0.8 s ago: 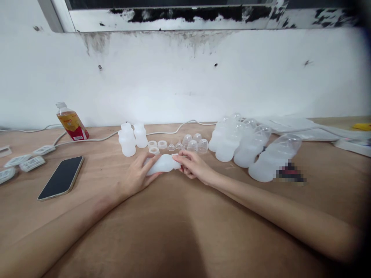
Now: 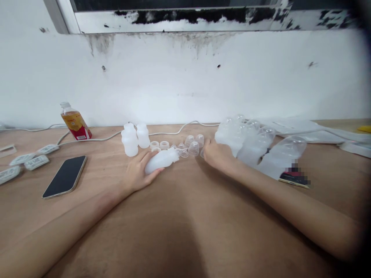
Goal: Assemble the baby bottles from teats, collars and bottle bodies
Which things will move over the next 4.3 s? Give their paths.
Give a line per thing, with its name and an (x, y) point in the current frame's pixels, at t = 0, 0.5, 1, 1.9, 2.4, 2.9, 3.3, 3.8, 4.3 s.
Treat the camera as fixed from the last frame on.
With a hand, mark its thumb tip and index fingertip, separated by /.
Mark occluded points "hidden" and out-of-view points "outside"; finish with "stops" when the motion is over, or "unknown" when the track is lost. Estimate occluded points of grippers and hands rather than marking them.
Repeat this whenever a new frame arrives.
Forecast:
frosted baby bottle body: (159, 161) (158, 158) (158, 158) (160, 166) (162, 173) (235, 164) (242, 161) (245, 160) (245, 160)
bottle collar with teat: (174, 154) (170, 150) (170, 151) (175, 158) (178, 158) (241, 149) (249, 144) hidden hidden
clear dome cap: (203, 152) (180, 165) (188, 149) (183, 156) (186, 154) (244, 142) (252, 139) (256, 142) (256, 142)
left hand: (161, 169)/(159, 153) (159, 165)/(157, 152) (159, 165)/(156, 152) (162, 171)/(161, 157) (165, 168)/(170, 176) (173, 180)/(178, 176) (173, 180)/(177, 176) (171, 188)/(176, 170) (169, 189)/(171, 166)
right hand: (209, 151)/(207, 147) (180, 166)/(180, 162) (195, 143)/(194, 147) (180, 162)/(180, 151) (184, 162)/(179, 149) (235, 147)/(244, 141) (249, 145)/(253, 140) (189, 172)/(184, 149) unknown

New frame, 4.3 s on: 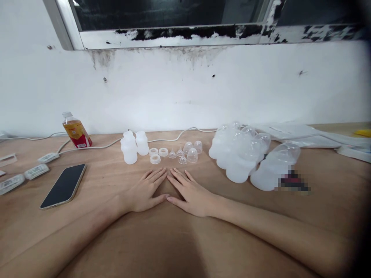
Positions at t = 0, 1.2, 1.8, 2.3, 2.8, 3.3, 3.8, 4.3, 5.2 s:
translucent screw collar: (155, 159) (163, 169) (161, 176) (161, 174) (160, 174) (160, 173) (163, 170) (168, 173) (167, 176)
clear silicone teat: (183, 161) (183, 161) (175, 174) (172, 169) (178, 162) (176, 164) (165, 168) (168, 172) (167, 174)
left hand: (168, 197)/(170, 173) (159, 178)/(165, 172) (162, 181)/(166, 168) (161, 180)/(163, 169) (161, 179)/(164, 167) (160, 178)/(162, 166) (164, 176)/(162, 167) (168, 180)/(167, 170) (165, 171)/(165, 174)

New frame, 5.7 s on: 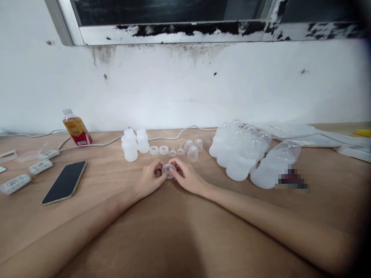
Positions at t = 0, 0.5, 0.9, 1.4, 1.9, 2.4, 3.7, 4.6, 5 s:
frosted baby bottle body: (130, 148) (130, 148) (130, 148) (130, 148) (130, 148) (130, 148) (130, 148) (130, 147) (138, 152)
left hand: (168, 171)/(166, 171) (168, 175)/(167, 173) (166, 177)/(166, 174) (166, 176)/(166, 173) (165, 176)/(167, 173) (165, 176)/(166, 171) (165, 171)/(167, 170) (136, 148)/(120, 143) unknown
right hand: (172, 170)/(169, 169) (174, 175)/(168, 170) (173, 178)/(168, 172) (173, 177)/(167, 171) (172, 178)/(167, 171) (172, 176)/(165, 170) (170, 170)/(162, 168) (169, 168)/(166, 160) (170, 169)/(171, 161)

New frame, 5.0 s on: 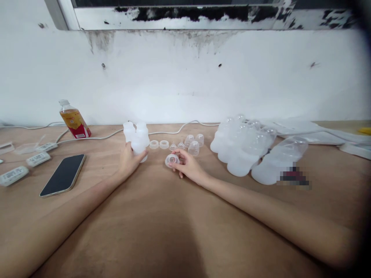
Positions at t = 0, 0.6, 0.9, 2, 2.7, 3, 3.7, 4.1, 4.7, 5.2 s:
translucent screw collar: (172, 161) (175, 160) (175, 161) (175, 152) (174, 157) (176, 156) (175, 157) stops
clear silicone teat: (173, 161) (176, 161) (176, 162) (180, 151) (179, 156) (181, 155) (181, 156) stops
frosted baby bottle body: (138, 146) (153, 155) (153, 155) (159, 158) (159, 160) (159, 160) (158, 164) (159, 163) (152, 168) (156, 162)
right hand: (170, 164)/(172, 156) (171, 160)/(170, 156) (172, 160)/(169, 159) (177, 157)/(178, 147) (174, 156)/(172, 152) (179, 160)/(171, 147) (176, 166)/(171, 150) (175, 166)/(174, 155) (179, 165)/(172, 158) (175, 165)/(173, 158)

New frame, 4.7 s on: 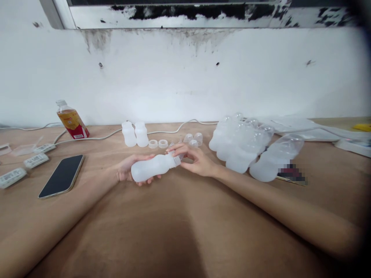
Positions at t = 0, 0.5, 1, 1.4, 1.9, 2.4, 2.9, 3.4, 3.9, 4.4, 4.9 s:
translucent screw collar: (175, 159) (174, 158) (174, 157) (174, 157) (174, 161) (174, 161) (174, 161) (163, 146) (163, 145) (163, 145) (168, 153)
clear silicone teat: (181, 157) (180, 157) (180, 157) (180, 156) (180, 158) (180, 160) (174, 150) (169, 141) (168, 140) (168, 141) (174, 150)
frosted baby bottle body: (152, 168) (156, 161) (157, 159) (157, 159) (158, 162) (159, 164) (159, 165) (152, 155) (151, 153) (152, 154) (156, 159)
clear dome cap: (194, 144) (194, 144) (194, 144) (194, 144) (194, 144) (194, 144) (194, 144) (189, 151) (179, 159) (184, 148) (179, 147)
left hand: (156, 154)/(165, 169) (159, 164)/(160, 159) (161, 167)/(162, 154) (162, 167)/(162, 152) (161, 169)/(160, 155) (162, 172)/(159, 157) (162, 172)/(159, 158) (156, 159)/(152, 152) (155, 158)/(152, 152) (156, 157)/(152, 152) (160, 163)/(156, 153)
right hand: (178, 164)/(172, 157) (174, 164)/(172, 157) (175, 165)/(170, 152) (177, 158)/(170, 151) (172, 153)/(175, 167) (171, 164)/(171, 159) (176, 156)/(173, 160) (186, 154)/(186, 144) (178, 159)/(174, 151) (189, 143)/(184, 144) (185, 148)/(183, 143)

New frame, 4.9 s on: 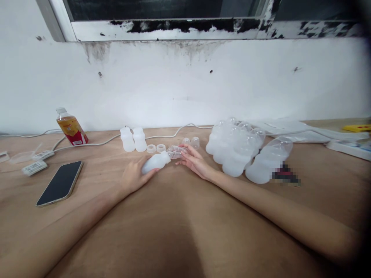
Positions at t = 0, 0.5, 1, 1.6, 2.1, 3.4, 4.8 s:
translucent screw collar: (166, 158) (169, 162) (173, 159) (197, 141) (209, 138) stops
clear silicone teat: (172, 154) (176, 158) (180, 156) hidden hidden hidden hidden
frosted baby bottle body: (154, 164) (156, 168) (156, 176) (192, 153) (206, 149) stops
clear dome cap: (175, 152) (177, 158) (181, 155) (200, 135) (211, 131) stops
left hand: (158, 168)/(154, 158) (159, 174)/(158, 160) (158, 163)/(166, 172) (160, 169)/(161, 166) (162, 171)/(162, 168) (167, 192)/(168, 168) (165, 157)/(165, 150)
right hand: (182, 153)/(180, 148) (175, 166)/(172, 153) (174, 165)/(174, 151) (193, 142)/(199, 133) (207, 136)/(209, 126) (166, 184)/(165, 167) (170, 150)/(168, 151)

